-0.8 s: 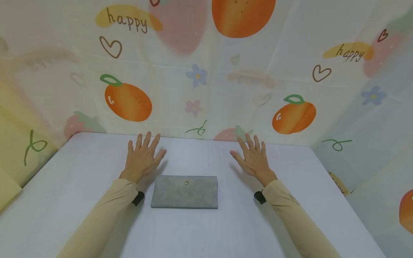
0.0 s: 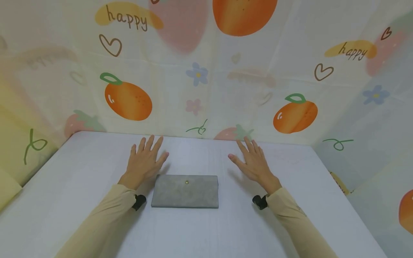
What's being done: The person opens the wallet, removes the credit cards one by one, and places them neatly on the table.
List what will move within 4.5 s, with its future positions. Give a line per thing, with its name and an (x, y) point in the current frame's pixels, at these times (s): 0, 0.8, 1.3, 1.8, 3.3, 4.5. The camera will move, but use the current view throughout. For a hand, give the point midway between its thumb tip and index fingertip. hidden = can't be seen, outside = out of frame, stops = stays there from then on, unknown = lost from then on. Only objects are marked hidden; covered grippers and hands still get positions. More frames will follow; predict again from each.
left hand: (161, 146) (163, 152) (162, 160) (164, 169) (157, 175) (159, 179)
right hand: (230, 148) (225, 158) (218, 169) (215, 180) (213, 180) (214, 200)

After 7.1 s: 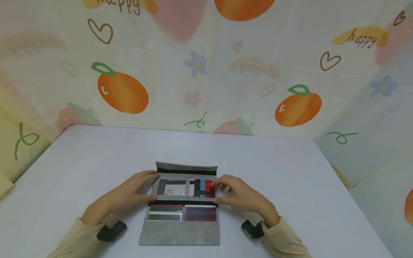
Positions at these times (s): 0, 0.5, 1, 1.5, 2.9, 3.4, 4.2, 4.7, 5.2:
left hand: (156, 186) (153, 191) (151, 199) stops
right hand: (208, 193) (205, 189) (197, 184) (191, 185) (187, 189) (187, 189) (189, 190) (190, 190) (194, 190)

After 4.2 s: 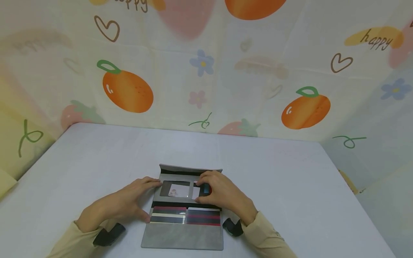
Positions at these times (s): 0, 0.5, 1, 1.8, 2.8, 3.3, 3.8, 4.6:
pale pink card with magnetic stripe: (185, 189) (185, 189) (185, 189) (185, 189) (201, 191) (208, 190) (209, 189) (213, 183)
right hand: (193, 192) (194, 192) (198, 192) (197, 190) (207, 192) (213, 192) (212, 187) (216, 182)

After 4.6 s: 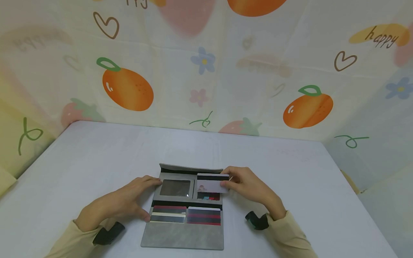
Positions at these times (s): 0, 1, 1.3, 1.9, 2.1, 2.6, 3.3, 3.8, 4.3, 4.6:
pale pink card with magnetic stripe: (213, 183) (238, 162) (244, 159) (242, 158) (243, 158) (243, 158) (249, 164) stops
right hand: (216, 182) (240, 161) (246, 156) (244, 154) (244, 153) (244, 155) (250, 159) (250, 160) (248, 162) (244, 163)

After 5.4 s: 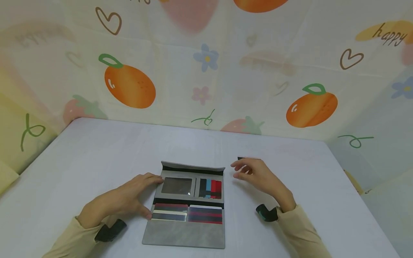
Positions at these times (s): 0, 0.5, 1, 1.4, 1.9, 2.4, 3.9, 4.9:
right hand: (229, 171) (219, 175) (209, 179) (201, 184) (198, 187) (198, 190) (205, 189) (210, 189)

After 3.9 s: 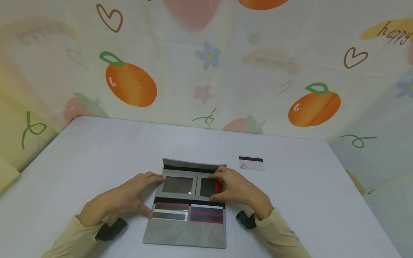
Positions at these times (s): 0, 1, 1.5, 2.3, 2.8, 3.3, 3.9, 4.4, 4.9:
black card: (208, 188) (212, 188) (213, 188) (215, 188) (217, 184) (231, 173) (251, 160) (266, 156) (274, 155)
right hand: (206, 188) (211, 188) (215, 189) (218, 184) (222, 184) (236, 169) (255, 159) (269, 152) (278, 149)

